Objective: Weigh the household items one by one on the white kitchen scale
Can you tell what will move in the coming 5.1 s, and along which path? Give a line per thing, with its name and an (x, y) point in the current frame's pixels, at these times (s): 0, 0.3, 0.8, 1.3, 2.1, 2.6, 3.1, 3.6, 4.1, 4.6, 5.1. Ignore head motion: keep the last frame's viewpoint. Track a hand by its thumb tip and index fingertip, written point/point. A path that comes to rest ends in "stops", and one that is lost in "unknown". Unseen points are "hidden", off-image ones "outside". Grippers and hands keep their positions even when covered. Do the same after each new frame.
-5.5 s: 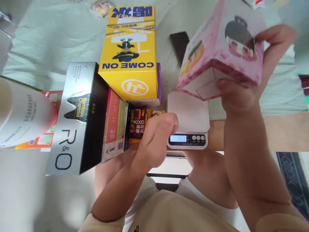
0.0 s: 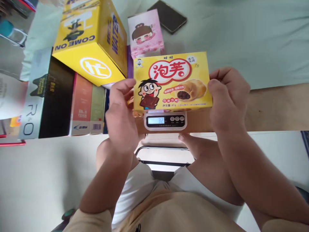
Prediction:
yellow cream puff box: (171, 82) (165, 86) (165, 86) (165, 86) (165, 86) (170, 88) (171, 70) (153, 1) (146, 15) (145, 18) (145, 18)
right hand: (207, 81)/(204, 82) (221, 75)/(213, 80) (224, 76)/(216, 79) (216, 76)/(212, 80) (218, 73)/(216, 76) (200, 77)/(198, 81) (195, 84)/(202, 61) outside (209, 3)/(185, 9) (245, 17)/(217, 21) (132, 119)/(125, 98)

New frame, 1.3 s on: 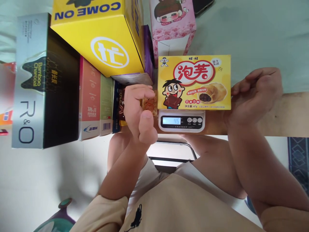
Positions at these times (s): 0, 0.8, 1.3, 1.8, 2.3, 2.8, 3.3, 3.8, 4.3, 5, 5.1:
yellow cream puff box: (194, 82) (194, 82) (192, 84) (205, 64) outside outside outside stops
clear-wrapped nougat snack: (150, 104) (150, 104) (150, 104) (150, 104) (150, 104) (150, 104) (150, 104) (147, 108) (145, 110) (169, 96) (171, 96)
left hand: (146, 110)/(153, 101) (140, 119)/(158, 107) unknown
right hand: (260, 77)/(249, 81) (262, 74)/(255, 77) (236, 75)/(229, 79) (234, 84)/(247, 57) outside outside outside/(284, 4) (146, 117)/(140, 92) (147, 120)/(134, 91) (170, 107)/(173, 67) (180, 99)/(181, 61)

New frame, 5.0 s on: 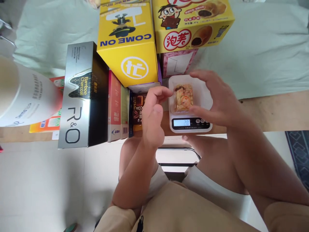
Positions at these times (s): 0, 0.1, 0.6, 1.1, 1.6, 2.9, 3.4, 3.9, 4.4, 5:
clear-wrapped nougat snack: (183, 98) (185, 97) (185, 97) (186, 97) (223, 86) (225, 98) (230, 100) stops
brown cocoa wafer packet: (138, 110) (138, 110) (138, 110) (138, 110) (138, 110) hidden (177, 104) (200, 98) (190, 96) (190, 96)
left hand: (158, 106)/(171, 94) (163, 106)/(173, 94) (168, 105)/(176, 91) (181, 108)/(184, 97) (212, 126)/(216, 109) (155, 112)/(162, 99) (174, 111)/(179, 103) (192, 96)/(192, 96) (172, 106)/(177, 105) (179, 107)/(184, 105)
right hand: (184, 108)/(184, 75) (195, 99)/(193, 70) (205, 101)/(201, 91) (197, 101)/(193, 93) (223, 96)/(239, 82) (229, 98)/(229, 88) (221, 100)/(219, 94) (207, 107)/(205, 103) (208, 107)/(206, 101) (204, 107)/(201, 100)

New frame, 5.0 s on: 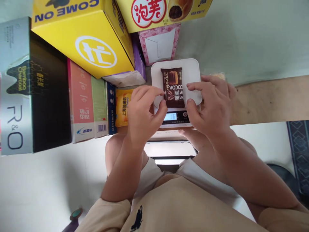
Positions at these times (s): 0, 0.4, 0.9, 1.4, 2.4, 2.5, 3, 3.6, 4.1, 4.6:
brown cocoa wafer packet: (173, 88) (193, 83) (226, 83) (217, 86) (215, 84) stops
yellow soap packet: (123, 108) (123, 108) (123, 108) (123, 108) (137, 107) (136, 107) (171, 90) (180, 90) (175, 90) (176, 91)
left hand: (161, 101)/(166, 99) (184, 116)/(188, 101) (147, 96)/(152, 88) (145, 105)/(141, 89) (142, 113)/(139, 92) (138, 114)/(136, 92) (169, 94)/(168, 88) (168, 96)/(171, 96) (158, 101)/(164, 97) (164, 101)/(166, 97)
right hand: (190, 100)/(186, 92) (199, 94)/(193, 87) (228, 95)/(227, 89) (218, 94)/(221, 79) (225, 94)/(226, 79) (226, 94)/(225, 80) (202, 106)/(202, 101) (198, 104)/(196, 102) (182, 109)/(172, 93) (191, 106)/(190, 90)

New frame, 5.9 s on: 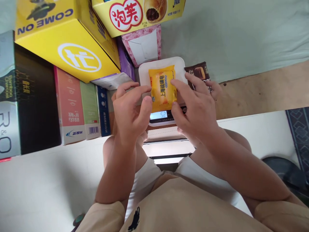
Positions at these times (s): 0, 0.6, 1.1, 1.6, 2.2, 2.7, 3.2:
yellow cream puff box: (138, 13) (138, 13) (138, 13) (138, 13) (138, 13) (138, 13) outside
yellow soap packet: (163, 88) (207, 61) (233, 69) (220, 78) stops
left hand: (151, 98)/(155, 91) (194, 134)/(202, 110) (144, 98)/(151, 89) (125, 103)/(135, 94) (95, 107)/(102, 80) unknown
right hand: (176, 102)/(168, 83) (203, 85)/(201, 75) (230, 77)/(237, 65) (230, 72)/(237, 64) (156, 72)/(151, 48) (172, 45)/outside (161, 36)/outside

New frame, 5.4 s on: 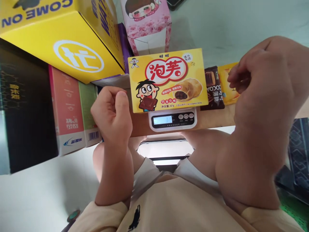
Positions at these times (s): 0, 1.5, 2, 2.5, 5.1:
yellow cream puff box: (168, 81) (191, 46) hidden hidden hidden
left hand: (123, 88)/(130, 99) (128, 102)/(125, 86) (252, 100)/(242, 87) outside/(307, 74) unknown
right hand: (246, 62)/(245, 83) (240, 50)/(242, 18) unknown

